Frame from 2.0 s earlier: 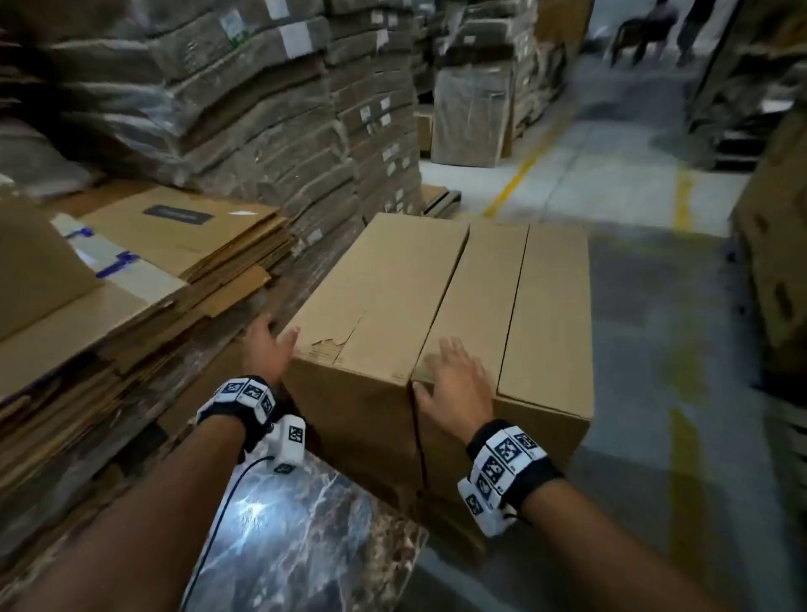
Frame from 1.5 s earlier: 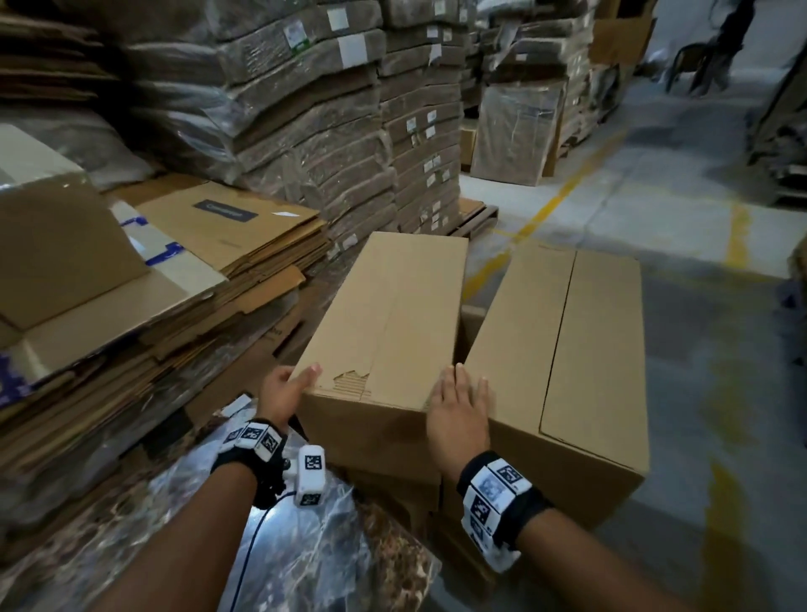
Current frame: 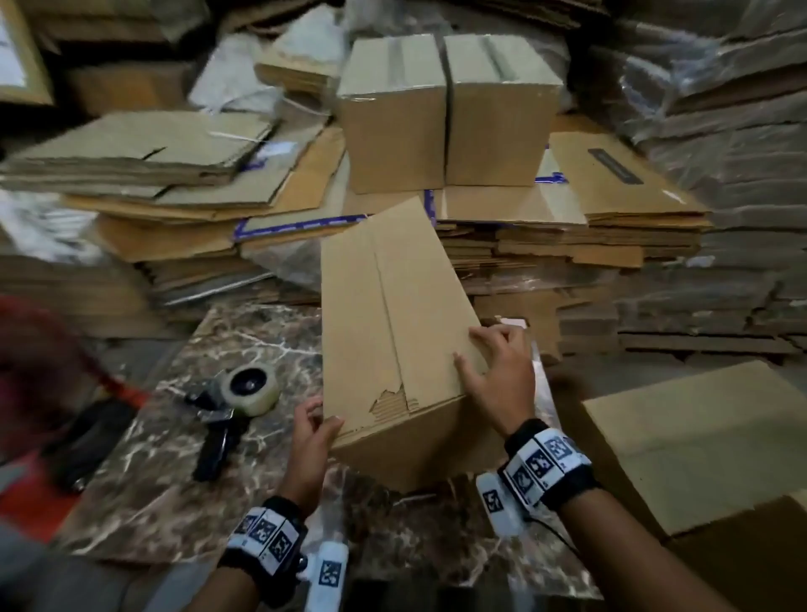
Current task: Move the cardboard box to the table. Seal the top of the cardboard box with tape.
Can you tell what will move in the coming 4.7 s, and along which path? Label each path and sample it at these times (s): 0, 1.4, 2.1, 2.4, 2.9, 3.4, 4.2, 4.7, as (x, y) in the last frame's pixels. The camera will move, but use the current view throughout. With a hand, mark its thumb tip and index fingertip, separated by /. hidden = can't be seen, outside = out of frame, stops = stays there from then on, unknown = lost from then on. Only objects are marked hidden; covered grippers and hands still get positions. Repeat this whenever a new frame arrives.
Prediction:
brown cardboard box with a torn patch: (401, 343) (355, 338) (315, 326) (315, 326) (315, 326) (359, 342) (282, 396) (282, 396)
tape dispenser gun with clear tape roll: (235, 410) (235, 410) (231, 399) (247, 371) (272, 259) (381, 314) (274, 297) (261, 303)
left hand: (336, 416)/(329, 399) (293, 357)/(302, 353) (225, 442)/(222, 439) (223, 421)/(226, 408) (158, 299)/(170, 337) (279, 262)/(281, 253) (188, 286)/(222, 287) (209, 338)/(219, 317)
right hand: (456, 356)/(470, 335) (370, 380)/(385, 363) (248, 426)/(255, 439) (205, 380)/(214, 414) (230, 308)/(231, 311) (340, 358)/(339, 361) (246, 353)/(257, 354) (238, 357)/(246, 357)

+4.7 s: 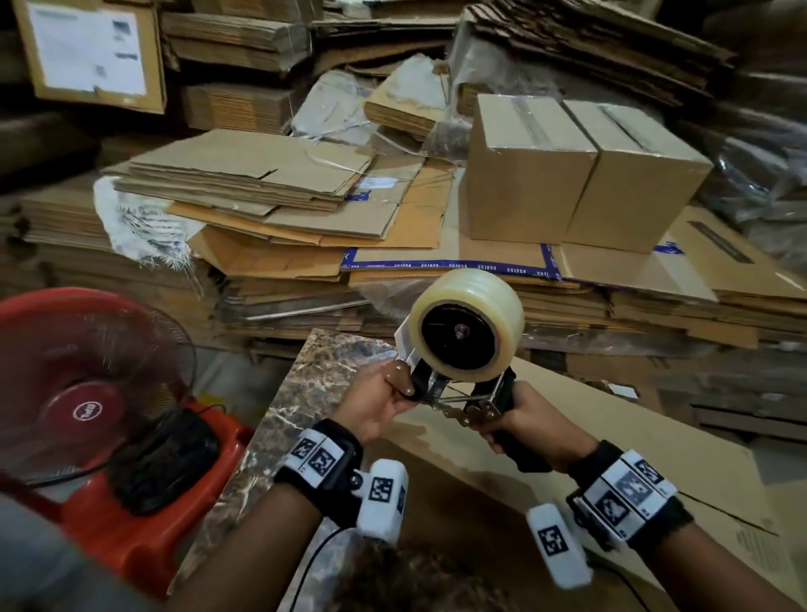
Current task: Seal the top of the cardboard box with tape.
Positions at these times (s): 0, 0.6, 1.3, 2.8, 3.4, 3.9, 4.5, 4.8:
brown cardboard box with a torn patch: (580, 486) (580, 486) (580, 486) (645, 489) (686, 512) (709, 515) (617, 465) (632, 467)
tape dispenser gun with clear tape roll: (467, 360) (497, 358) (478, 365) (593, 416) (627, 428) (748, 485) (609, 414) (688, 446)
left hand: (408, 389)/(421, 369) (394, 333)/(401, 315) (398, 374)/(397, 350) (466, 417)/(450, 371) (516, 447)/(481, 392) (519, 446)/(481, 391) (547, 451)/(511, 396) (559, 453)/(515, 397)
right hand: (470, 423)/(475, 423) (520, 421)/(523, 415) (521, 417)/(516, 411) (620, 461)/(616, 464) (666, 475)/(664, 482) (772, 541)/(757, 527) (636, 466)/(635, 470) (701, 502)/(686, 477)

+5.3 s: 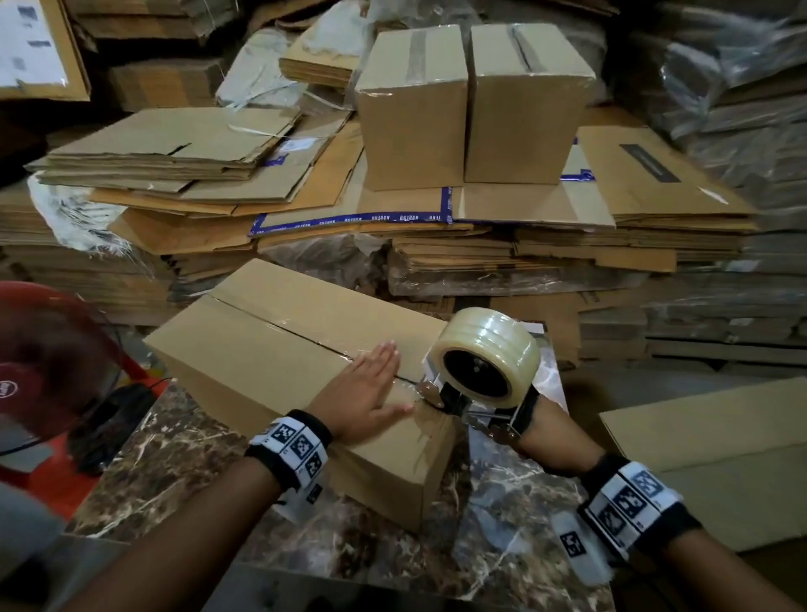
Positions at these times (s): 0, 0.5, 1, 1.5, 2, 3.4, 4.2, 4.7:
brown cardboard box with a torn patch: (315, 379) (324, 378) (330, 374) (334, 371) (330, 364) (279, 362) (275, 359) (287, 360)
tape dispenser gun with clear tape roll: (484, 377) (527, 424) (524, 436) (528, 450) (527, 463) (456, 448) stops
left hand: (414, 402)/(401, 348) (460, 439)/(442, 368) (450, 433)/(444, 368) (449, 431)/(441, 366) (449, 430)/(441, 366) (259, 365)/(291, 327) (253, 351)/(285, 318) (230, 324)/(228, 294)
right hand: (488, 424)/(489, 410) (517, 471)/(522, 452) (526, 474)/(521, 449) (517, 503)/(522, 507) (502, 482)/(517, 507) (385, 363)/(424, 356) (312, 352)/(354, 338) (297, 337)/(358, 328)

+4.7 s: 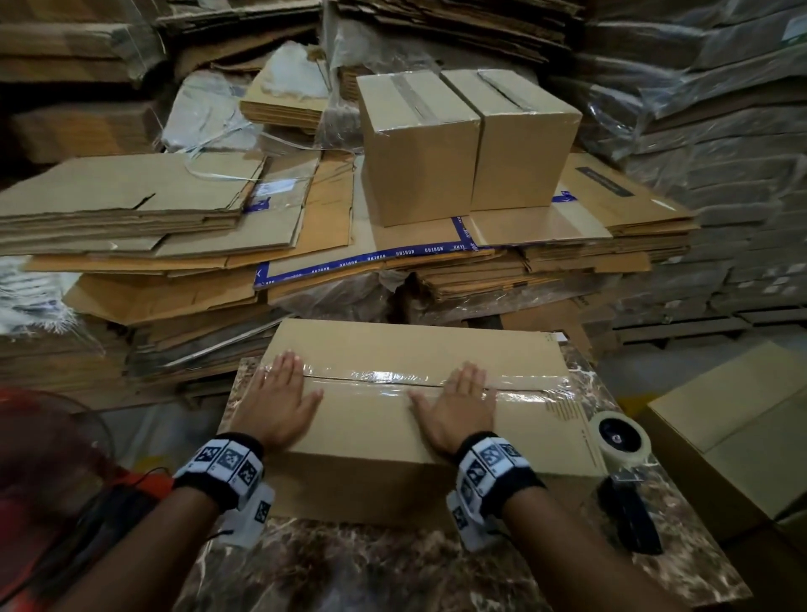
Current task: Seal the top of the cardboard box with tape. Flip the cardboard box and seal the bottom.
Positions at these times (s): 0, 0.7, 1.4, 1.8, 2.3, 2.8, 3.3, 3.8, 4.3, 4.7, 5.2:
brown cardboard box with a torn patch: (410, 414) (413, 417) (383, 419) (374, 418) (381, 402) (395, 396) (413, 384) (404, 382) stops
tape dispenser gun with clear tape roll: (624, 469) (624, 469) (624, 469) (624, 469) (624, 469) (624, 469) (628, 445) (641, 456) (627, 404) (558, 364) (440, 394)
left hand: (320, 388)/(300, 355) (281, 375)/(258, 354) (219, 419)/(234, 430) (237, 451)/(252, 443) (236, 392)/(218, 366) (331, 448)/(307, 425) (517, 415)/(480, 377) (522, 423)/(486, 384) (505, 411)/(478, 391) (451, 387)/(476, 385) (369, 430)/(381, 410)
right hand: (414, 387)/(459, 366) (486, 401)/(513, 373) (386, 400)/(422, 362) (354, 408)/(354, 389) (369, 460)/(378, 408) (478, 418)/(463, 434) (602, 462)/(597, 469) (605, 495)/(617, 506) (584, 459)/(582, 459) (556, 421)/(563, 424) (478, 445)/(475, 445)

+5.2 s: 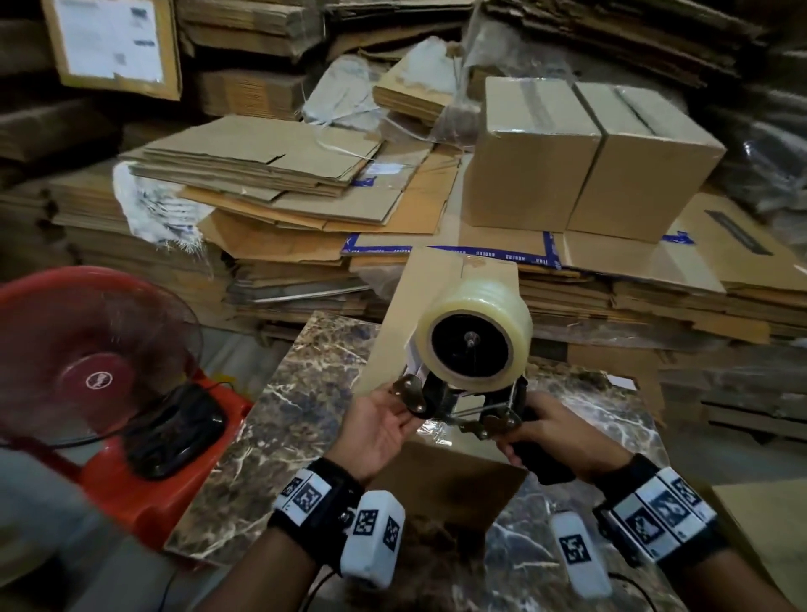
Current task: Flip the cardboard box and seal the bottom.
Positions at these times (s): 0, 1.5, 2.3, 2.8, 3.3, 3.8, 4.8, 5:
tape dispenser gun with clear tape roll: (473, 371) (458, 416) (578, 458) (583, 458) (614, 494) (579, 495) stops
left hand: (402, 394)/(419, 380) (344, 398)/(342, 429) (354, 407)/(368, 426) (482, 488)/(479, 438) (472, 474)/(480, 430) (473, 472)/(479, 430) (385, 382)/(384, 362) (382, 379)/(387, 365)
right hand: (498, 437)/(495, 437) (512, 468)/(514, 468) (602, 505)/(619, 500) (597, 506)/(613, 500) (629, 536)/(630, 522) (592, 562)/(598, 569) (532, 396)/(527, 393) (514, 402)/(524, 383)

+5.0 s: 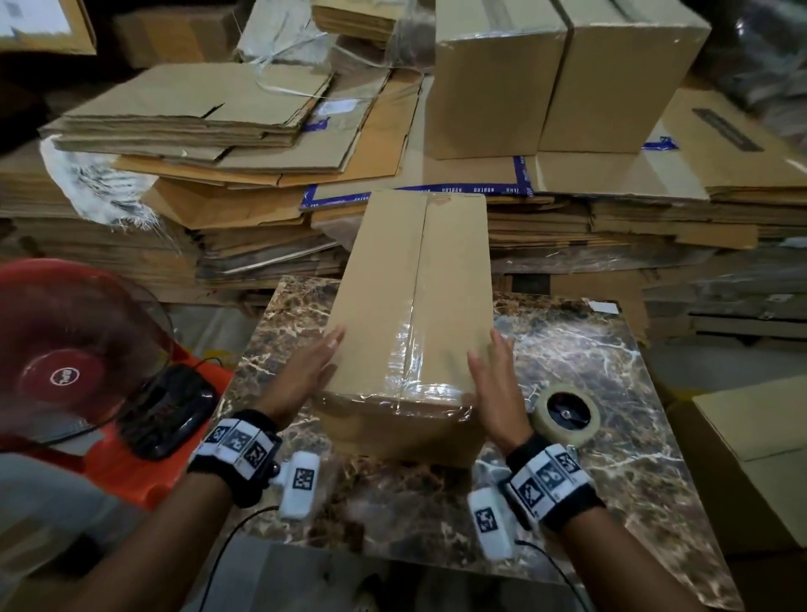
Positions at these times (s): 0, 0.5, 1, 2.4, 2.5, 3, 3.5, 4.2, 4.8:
brown cardboard box with a torn patch: (410, 322) (407, 326) (406, 325) (408, 322) (407, 323) (332, 328) (329, 303) (362, 313) (383, 320)
left hand: (338, 341)/(345, 325) (370, 399)/(368, 359) (355, 355)/(359, 345) (356, 330)/(331, 312) (349, 332)/(343, 325) (323, 375)/(304, 360) (286, 303)/(289, 280) (232, 309)/(219, 301) (236, 293)/(232, 293)
right hand: (474, 347)/(489, 324) (420, 410)/(438, 362) (456, 360)/(458, 353) (464, 369)/(486, 361) (461, 371)/(471, 371) (436, 308)/(475, 309) (367, 368)/(374, 330) (426, 346)/(440, 302) (419, 337)/(462, 322)

